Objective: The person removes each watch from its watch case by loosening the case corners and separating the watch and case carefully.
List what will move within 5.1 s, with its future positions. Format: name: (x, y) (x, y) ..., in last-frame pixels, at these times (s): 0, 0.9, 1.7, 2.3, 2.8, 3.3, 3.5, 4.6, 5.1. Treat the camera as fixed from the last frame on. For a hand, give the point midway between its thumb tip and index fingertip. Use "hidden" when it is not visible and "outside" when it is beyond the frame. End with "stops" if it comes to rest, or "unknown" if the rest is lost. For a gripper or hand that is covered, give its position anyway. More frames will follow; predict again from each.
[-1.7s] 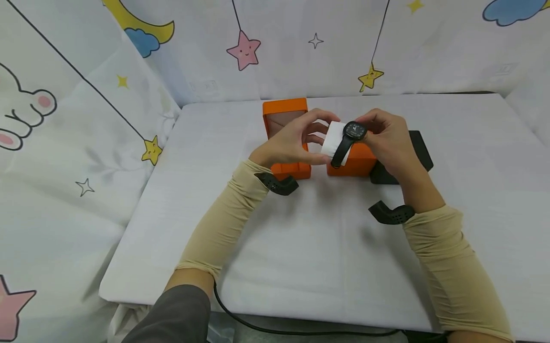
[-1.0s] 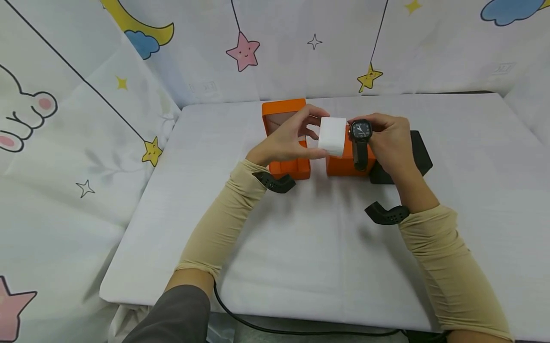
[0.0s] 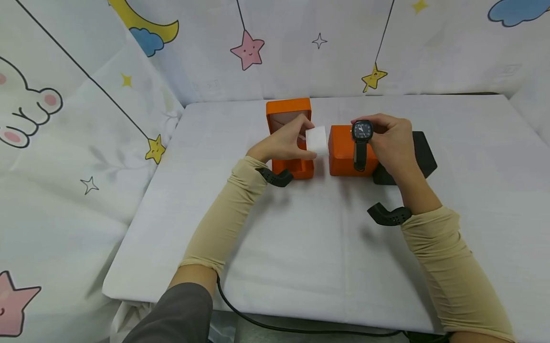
black wristwatch: (362, 139) (361, 140) (359, 140) (357, 141) (357, 142) (355, 143) (355, 143) (343, 158) (330, 164)
white watch cushion: (316, 141) (309, 150) (300, 150) (295, 150) (293, 150) (293, 154) (293, 155) (292, 157) (287, 161)
left hand: (317, 142) (315, 151) (306, 150) (301, 148) (298, 148) (300, 152) (300, 154) (301, 155) (333, 151)
right hand: (357, 123) (357, 123) (355, 125) (354, 125) (353, 127) (352, 127) (351, 127) (345, 146) (335, 147)

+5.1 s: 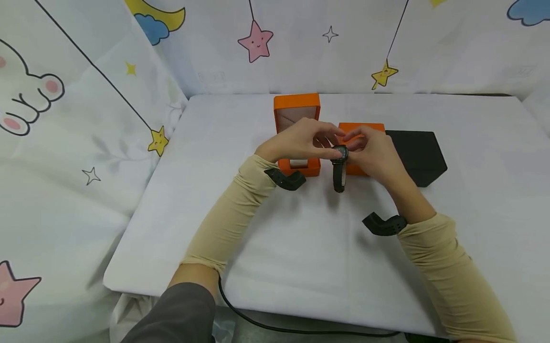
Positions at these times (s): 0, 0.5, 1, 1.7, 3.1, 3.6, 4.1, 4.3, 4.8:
black wristwatch: (339, 163) (333, 167) (323, 171) (333, 209) (332, 211) (338, 202) (339, 206) (340, 208) (344, 208)
left hand: (344, 149) (336, 160) (328, 163) (337, 201) (342, 201) (345, 205) (342, 210) (342, 213) (347, 206)
right hand: (345, 146) (342, 153) (339, 165) (363, 133) (364, 129) stops

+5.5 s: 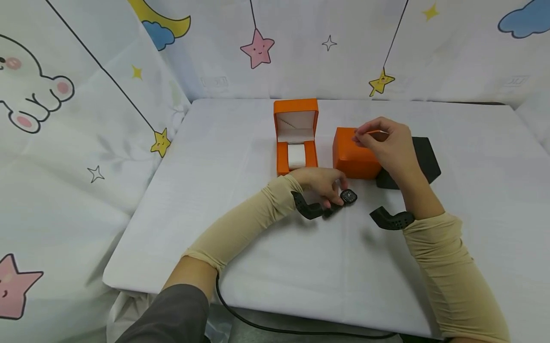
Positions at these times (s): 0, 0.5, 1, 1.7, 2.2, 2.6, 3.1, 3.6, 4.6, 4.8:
left hand: (347, 199) (343, 201) (344, 198) (350, 190) (331, 113) (286, 82) (297, 104) (292, 105) (293, 113) (292, 115)
right hand: (360, 133) (360, 133) (357, 127) (374, 108) (377, 108) (377, 109) (380, 107) (381, 108) (375, 109) (372, 111)

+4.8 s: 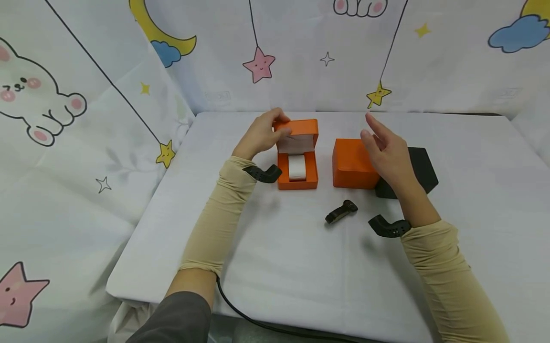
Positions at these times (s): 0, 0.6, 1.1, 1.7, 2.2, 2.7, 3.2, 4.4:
left hand: (292, 126) (291, 132) (291, 137) (291, 143) (296, 144) (296, 151) (296, 160) (337, 154)
right hand: (368, 122) (356, 136) (350, 148) (347, 157) (351, 158) unknown

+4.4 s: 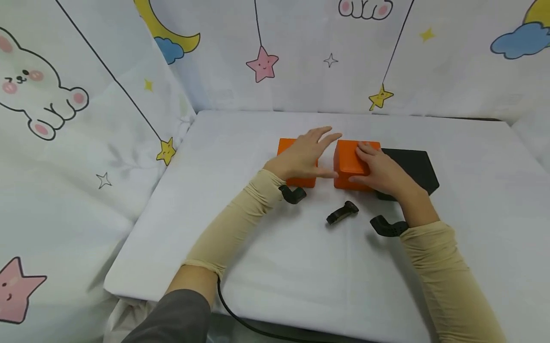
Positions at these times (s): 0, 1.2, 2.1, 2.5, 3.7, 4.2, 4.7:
orange watch box: (357, 165) (344, 167) (338, 164) stops
left hand: (340, 155) (341, 163) (334, 160) (328, 156) (328, 152) (329, 149) (329, 147)
right hand: (355, 163) (345, 168) (352, 162) (344, 171) (344, 177) stops

